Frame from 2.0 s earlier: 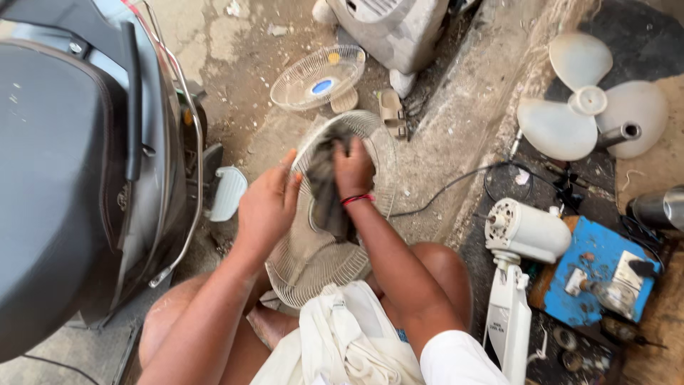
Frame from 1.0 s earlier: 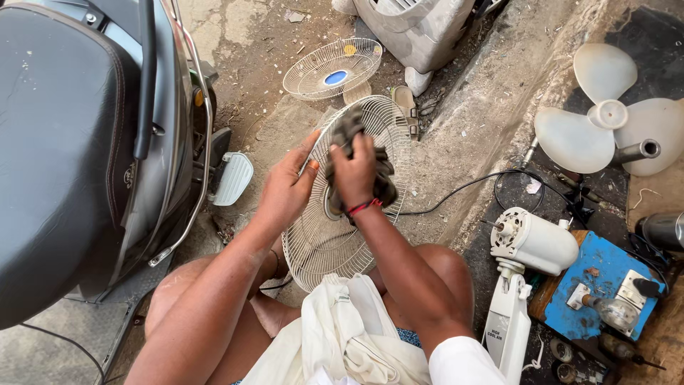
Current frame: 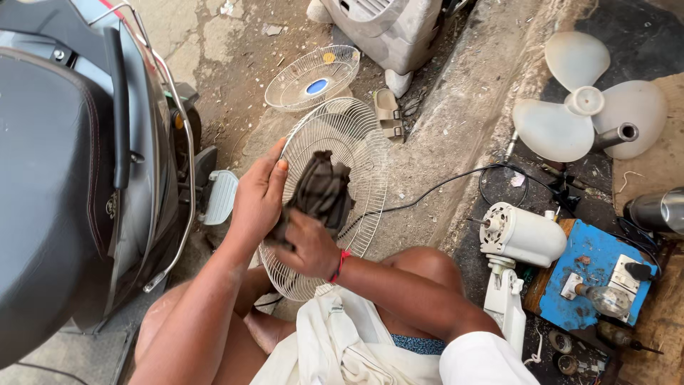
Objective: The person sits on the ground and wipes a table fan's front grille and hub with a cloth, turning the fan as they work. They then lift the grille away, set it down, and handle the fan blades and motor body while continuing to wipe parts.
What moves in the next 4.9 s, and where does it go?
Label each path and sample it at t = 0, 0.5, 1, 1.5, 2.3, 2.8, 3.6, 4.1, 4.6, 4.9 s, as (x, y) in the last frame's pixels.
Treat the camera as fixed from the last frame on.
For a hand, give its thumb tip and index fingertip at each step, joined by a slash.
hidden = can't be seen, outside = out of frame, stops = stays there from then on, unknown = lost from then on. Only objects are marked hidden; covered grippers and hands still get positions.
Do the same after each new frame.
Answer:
white wire fan grille with gold hub: (324, 199) (323, 195) (327, 191) (324, 196) (331, 201) stops
dark olive cloth: (317, 197) (318, 190) (332, 231) (336, 223) (335, 174) (365, 186) (363, 204) (336, 164) (372, 174) (334, 186)
left hand: (286, 163)/(282, 140) (291, 169)/(287, 139) (286, 167)/(286, 141) (279, 168)/(276, 144) (284, 177)/(282, 150) (288, 184)/(283, 153) (285, 189)/(284, 162) (287, 195)/(285, 165) (282, 191)/(279, 164) (282, 191)/(278, 164)
right hand: (274, 245)/(272, 229) (301, 170)/(309, 157) (308, 227)/(293, 215) (289, 236)/(293, 214) (295, 174)/(307, 156) (359, 142)/(375, 132) (373, 180)/(381, 174) (293, 181)/(304, 167) (338, 160)/(344, 153) (310, 186)/(315, 179)

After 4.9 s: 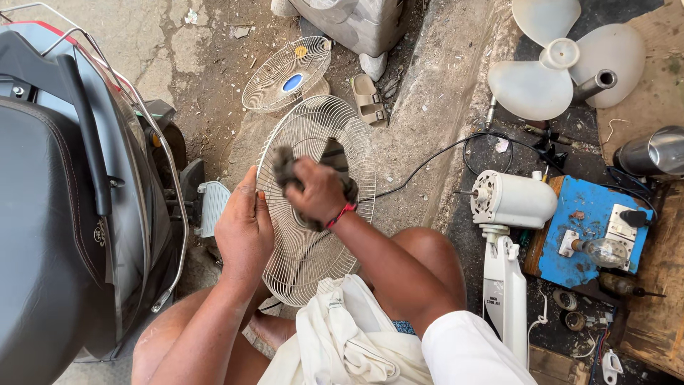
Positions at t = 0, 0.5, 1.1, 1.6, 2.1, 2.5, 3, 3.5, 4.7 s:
white wire fan grille with gold hub: (314, 200) (311, 194) (310, 190) (296, 159) (298, 157) (293, 162) (292, 163) (288, 169) (300, 159)
dark olive cloth: (318, 180) (314, 163) (325, 240) (308, 178) (348, 209) (354, 174) (328, 207) (333, 216) (350, 198)
left hand: (262, 193)/(253, 167) (262, 181)/(266, 157) (264, 173)/(253, 149) (261, 166)/(240, 141) (257, 167)/(241, 140) (258, 169)/(238, 141) (254, 168)/(234, 141) (248, 167)/(228, 144) (265, 180)/(246, 147)
right hand: (294, 184)/(298, 176) (296, 149)/(296, 130) (291, 258)/(284, 249) (269, 219)/(263, 204) (321, 236)/(316, 237) (359, 157)/(353, 139) (326, 170)/(341, 164) (306, 220)/(337, 180) (341, 178)/(353, 175)

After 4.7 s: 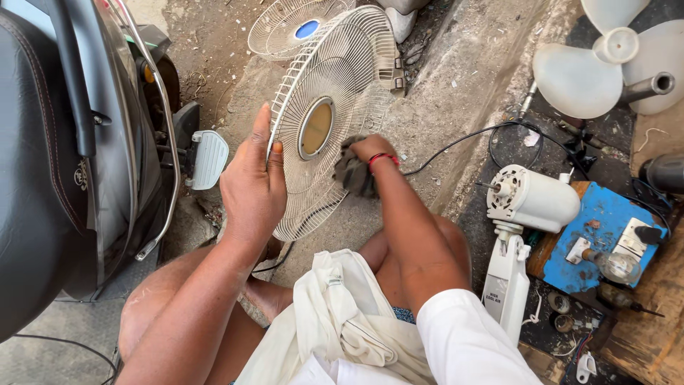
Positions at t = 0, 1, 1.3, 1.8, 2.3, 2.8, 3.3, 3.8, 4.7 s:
white wire fan grille with gold hub: (322, 126) (320, 128) (325, 126) (335, 135) (336, 133) (352, 134) (351, 134) (352, 122) (348, 125)
dark olive cloth: (356, 169) (310, 210) (338, 160) (334, 106) (348, 142) (363, 83) (374, 115) (350, 69) (362, 127)
left hand: (279, 145)/(262, 103) (267, 139)/(253, 100) (275, 145)/(261, 104) (290, 158)/(275, 118) (279, 162)/(272, 118) (292, 173)/(279, 133) (287, 179)/(277, 135) (293, 180)/(285, 135) (296, 178)/(289, 131)
right hand: (349, 147)/(362, 145) (303, 195)/(308, 175) (336, 134)/(337, 124) (340, 110)/(354, 80) (353, 118)/(360, 110) (364, 85)/(379, 61) (376, 101)/(382, 95) (349, 87)/(362, 59) (351, 126)/(359, 105)

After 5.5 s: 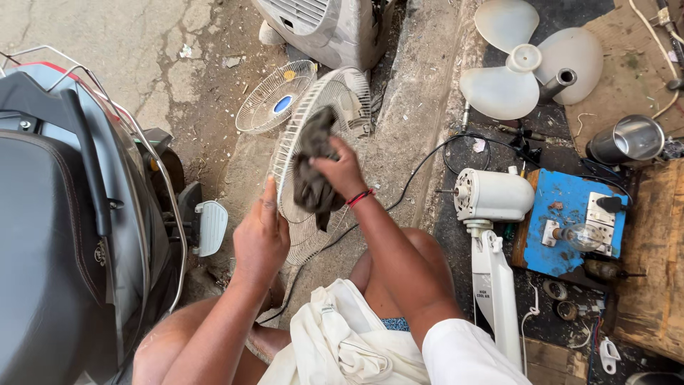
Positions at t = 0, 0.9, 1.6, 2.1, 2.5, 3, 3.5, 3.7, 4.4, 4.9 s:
white wire fan grille with gold hub: (316, 167) (327, 165) (278, 182) (253, 183) (259, 168) (294, 190) (295, 193) (293, 191) (296, 191) (291, 182)
dark olive cloth: (314, 166) (436, 94) (336, 179) (338, 167) (351, 137) (305, 169) (359, 134) (348, 125) (348, 119) (298, 225)
left hand: (277, 215)/(264, 174) (262, 183)/(270, 156) (237, 160)/(249, 156) (224, 168)/(226, 145) (222, 169)/(226, 143) (260, 177)/(268, 160) (251, 187)/(257, 166) (252, 183)/(257, 166) (254, 185)/(262, 166) (256, 164)/(265, 152)
right hand: (313, 162)/(313, 143) (436, 110)/(441, 88) (337, 192)/(323, 172) (345, 163)/(323, 106) (361, 143)/(345, 99) (301, 195)/(275, 158) (354, 116)/(353, 88) (341, 134)/(336, 103) (345, 108)/(346, 78) (281, 258)/(265, 246)

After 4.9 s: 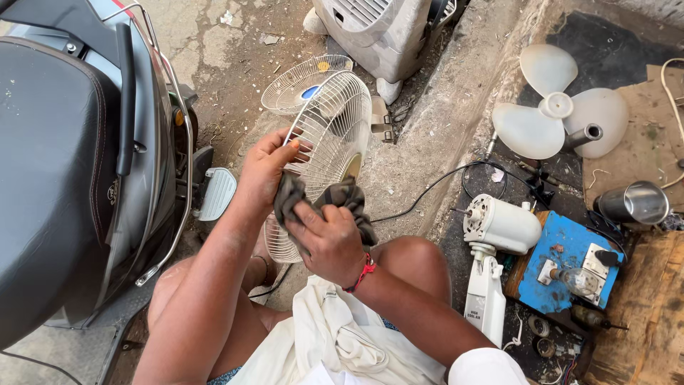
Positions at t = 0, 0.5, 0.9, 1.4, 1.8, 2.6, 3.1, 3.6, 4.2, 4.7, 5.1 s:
white wire fan grille with gold hub: (321, 167) (313, 168) (311, 161) (297, 169) (294, 168) (306, 171) (306, 174) (288, 176) (325, 152) (328, 163) (315, 163)
dark olive cloth: (321, 209) (352, 166) (304, 185) (334, 181) (326, 179) (357, 141) (331, 158) (321, 168) (376, 136) (355, 145) (322, 156)
left hand: (293, 141)/(302, 132) (285, 140)/(294, 132) (263, 134)/(269, 129) (248, 145)/(258, 143) (239, 150)/(243, 142) (258, 158)/(256, 150) (275, 139)/(260, 118) (248, 107)/(251, 119) (251, 150)/(259, 172) (275, 176)/(282, 155) (263, 172)/(277, 161)
right hand: (297, 236)/(286, 221) (361, 148)/(364, 123) (282, 224)/(281, 195) (331, 180)/(337, 161) (331, 175)/(339, 153) (360, 132)/(370, 107) (331, 163)/(337, 136) (315, 175)/(313, 148) (375, 142)/(387, 113) (354, 159)/(353, 126) (321, 175)/(315, 142)

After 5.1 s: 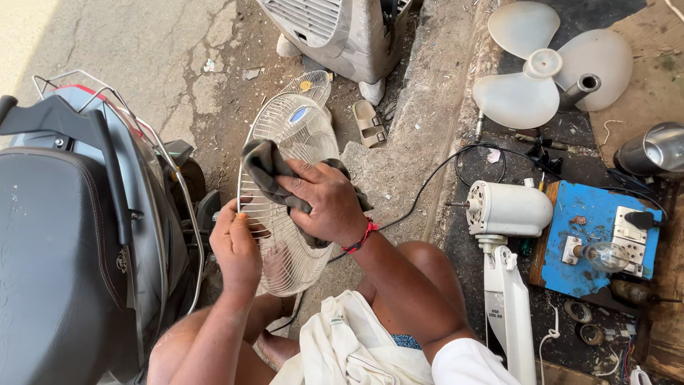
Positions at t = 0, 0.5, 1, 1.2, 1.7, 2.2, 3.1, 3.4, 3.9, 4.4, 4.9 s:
white wire fan grille with gold hub: (291, 194) (310, 205) (302, 205) (306, 204) (284, 206) (283, 205) (286, 214) (275, 213) (270, 215) (283, 194) (307, 202)
dark olive cloth: (291, 187) (294, 208) (373, 140) (294, 191) (349, 175) (330, 177) (321, 189) (314, 198) (309, 204) (363, 162) (337, 163)
left hand: (241, 215)/(253, 201) (247, 219)/(255, 227) (248, 219)/(248, 222) (240, 216)/(241, 219) (219, 219)/(224, 223) (219, 218)/(224, 221) (226, 182)/(228, 183) (222, 150)/(221, 166) (204, 157)/(213, 166) (190, 180)/(199, 203) (243, 208)/(249, 212)
right hand: (295, 205)/(279, 176) (289, 224)/(268, 198) (350, 150)/(340, 128) (270, 228)/(250, 216) (334, 173)/(337, 157) (327, 177)/(330, 158) (313, 197)/(310, 173) (305, 208)/(298, 188) (304, 213)/(292, 193) (362, 165)/(362, 137) (333, 162)/(329, 135)

